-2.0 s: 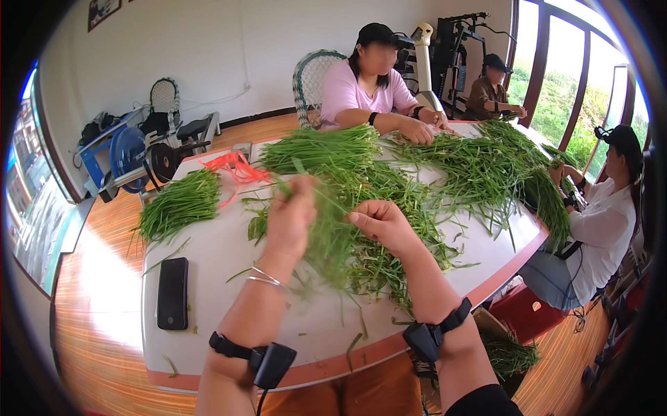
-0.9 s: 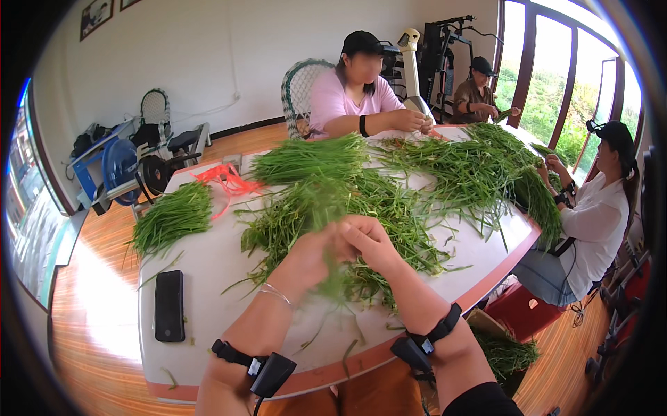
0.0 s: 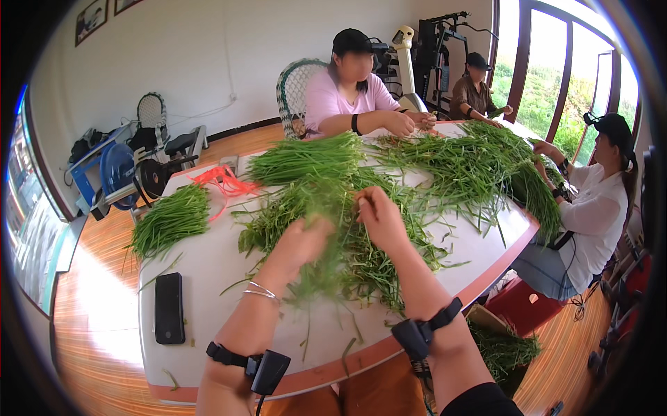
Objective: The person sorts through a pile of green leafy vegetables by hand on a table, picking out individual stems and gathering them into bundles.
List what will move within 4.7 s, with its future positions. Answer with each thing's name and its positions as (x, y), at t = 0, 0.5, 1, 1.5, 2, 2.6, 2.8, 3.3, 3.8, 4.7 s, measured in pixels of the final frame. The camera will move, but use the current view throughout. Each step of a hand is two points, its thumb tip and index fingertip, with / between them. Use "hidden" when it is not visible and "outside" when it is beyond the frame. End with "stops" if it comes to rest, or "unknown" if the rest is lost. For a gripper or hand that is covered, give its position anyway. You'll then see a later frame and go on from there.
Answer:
small bunch of green chives: (313, 239) (303, 238) (307, 236) (305, 243) (303, 234) (201, 213) (256, 211) (301, 233) (303, 237) (277, 231)
left hand: (324, 218)/(328, 231) (301, 204)/(318, 218) (314, 205)/(319, 207) (328, 226)/(326, 230) (311, 212)/(315, 222) (192, 173)/(202, 168) (262, 183)/(271, 187) (297, 201)/(317, 195) (308, 210)/(325, 207) (279, 199)/(292, 199)
right hand: (356, 208)/(355, 199) (343, 216)/(347, 211) (337, 219)/(335, 209) (332, 234)/(332, 229) (393, 190)/(399, 179) (333, 241)/(331, 222) (349, 213)/(347, 205) (342, 225)/(338, 218) (358, 205)/(356, 199) (364, 204)/(362, 201)

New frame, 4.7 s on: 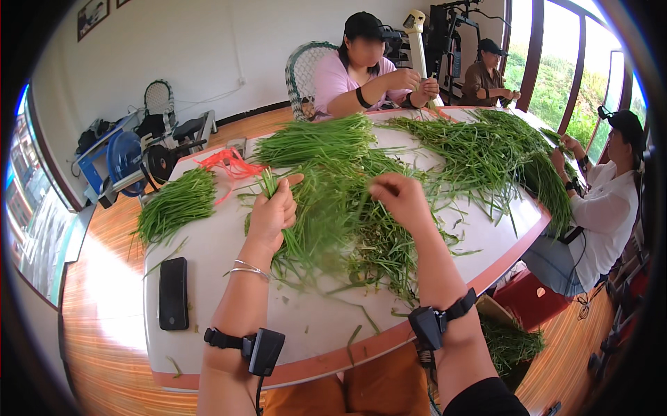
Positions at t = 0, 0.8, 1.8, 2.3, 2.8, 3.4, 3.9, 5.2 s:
small bunch of green chives: (283, 213) (317, 227) (309, 227) (299, 219) (293, 220) (301, 223) (302, 223) (281, 218)
left hand: (286, 180)/(300, 180) (343, 223)/(335, 221) (331, 209)/(330, 229) (322, 203)/(319, 222) (311, 199)/(326, 202) (319, 202)/(331, 205) (328, 203)/(332, 201) (274, 170)/(284, 182)
right hand: (374, 186)/(372, 183) (403, 161)/(393, 160) (348, 206)/(338, 195) (378, 185)/(376, 179) (363, 221)/(359, 216) (367, 229)/(362, 221) (350, 215)/(349, 216) (368, 197)/(368, 183)

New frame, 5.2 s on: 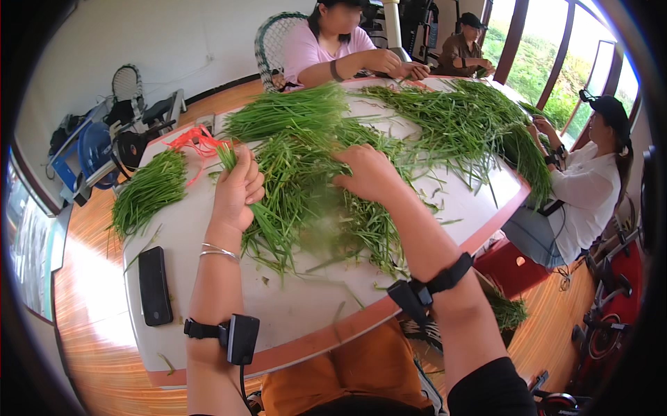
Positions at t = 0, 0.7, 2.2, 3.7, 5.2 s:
small bunch of green chives: (250, 198) (256, 195) (254, 196) (293, 208) (250, 204)
left hand: (240, 148)/(251, 159) (270, 177)/(276, 171) (247, 164)/(258, 156) (318, 197)/(327, 214) (229, 152)/(235, 177)
right hand: (339, 169)/(339, 155) (358, 174)/(354, 167) (364, 200)/(364, 195) (314, 183)/(309, 174) (365, 193)/(368, 185)

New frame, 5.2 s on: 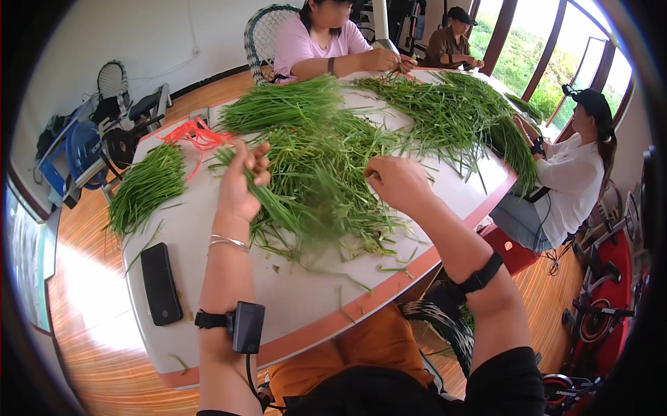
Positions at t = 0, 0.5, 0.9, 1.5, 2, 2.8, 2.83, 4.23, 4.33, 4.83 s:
small bunch of green chives: (263, 192) (216, 164) (300, 188) (280, 213) (266, 212) (276, 215) (274, 216) (246, 202) (270, 215) (282, 217)
left hand: (241, 141)/(247, 166) (224, 130)/(232, 129) (313, 172)/(318, 179) (291, 197)/(301, 198) (284, 190)/(298, 196) (297, 197)/(299, 212) (297, 198)/(299, 212) (253, 177)/(250, 170) (281, 201)/(288, 184) (295, 208)/(300, 209)
right hand: (371, 180)/(374, 173) (377, 176)/(379, 173) (369, 156)/(364, 150) (329, 190)/(339, 186) (326, 220)/(321, 210) (312, 201)/(313, 200) (312, 199)/(312, 199) (361, 283)/(366, 273) (361, 274)/(366, 267) (315, 216)/(313, 205)

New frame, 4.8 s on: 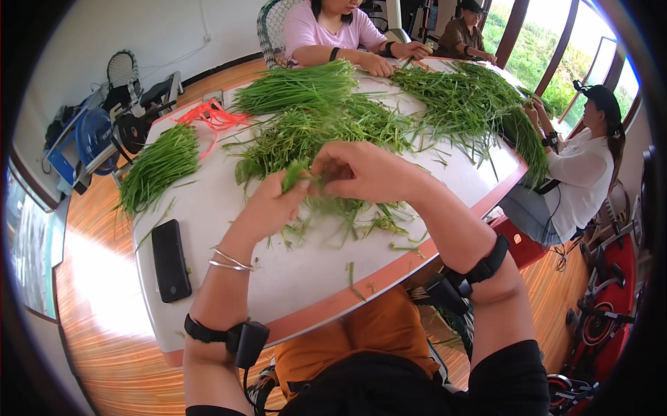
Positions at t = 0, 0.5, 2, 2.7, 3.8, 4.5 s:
small bunch of green chives: (294, 192) (268, 191) stops
left hand: (307, 184)/(312, 185) (263, 145)/(275, 162) (281, 165)/(299, 173) (277, 163)/(293, 172) (276, 164)/(293, 170) (277, 158)/(290, 165)
right hand: (328, 190)/(326, 179) (300, 218)/(301, 211) (410, 138)/(414, 132) (369, 127)/(367, 119) (374, 117)/(376, 114) (295, 185)/(295, 165)

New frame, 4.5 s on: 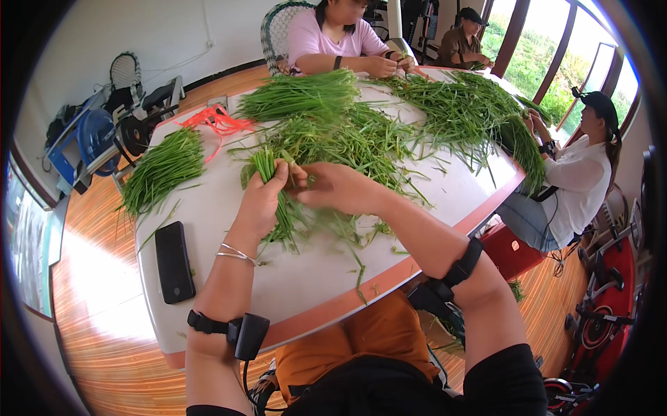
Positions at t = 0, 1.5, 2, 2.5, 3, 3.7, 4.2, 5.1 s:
small bunch of green chives: (276, 192) (285, 194) (278, 196) (266, 197) (276, 197) (276, 195) (289, 186) (313, 201)
left hand: (285, 162)/(298, 169) (289, 165)/(307, 175) (282, 162)/(300, 171) (271, 161)/(286, 162) (285, 161)/(300, 163) (288, 164)/(302, 166) (293, 163)/(301, 166) (326, 198)/(327, 187)
right hand: (302, 189)/(303, 170) (332, 218)/(329, 218) (363, 191)/(355, 181) (345, 172)/(343, 166) (355, 118)/(357, 117) (312, 170)/(315, 177) (321, 196)/(322, 198) (345, 192)/(349, 192)

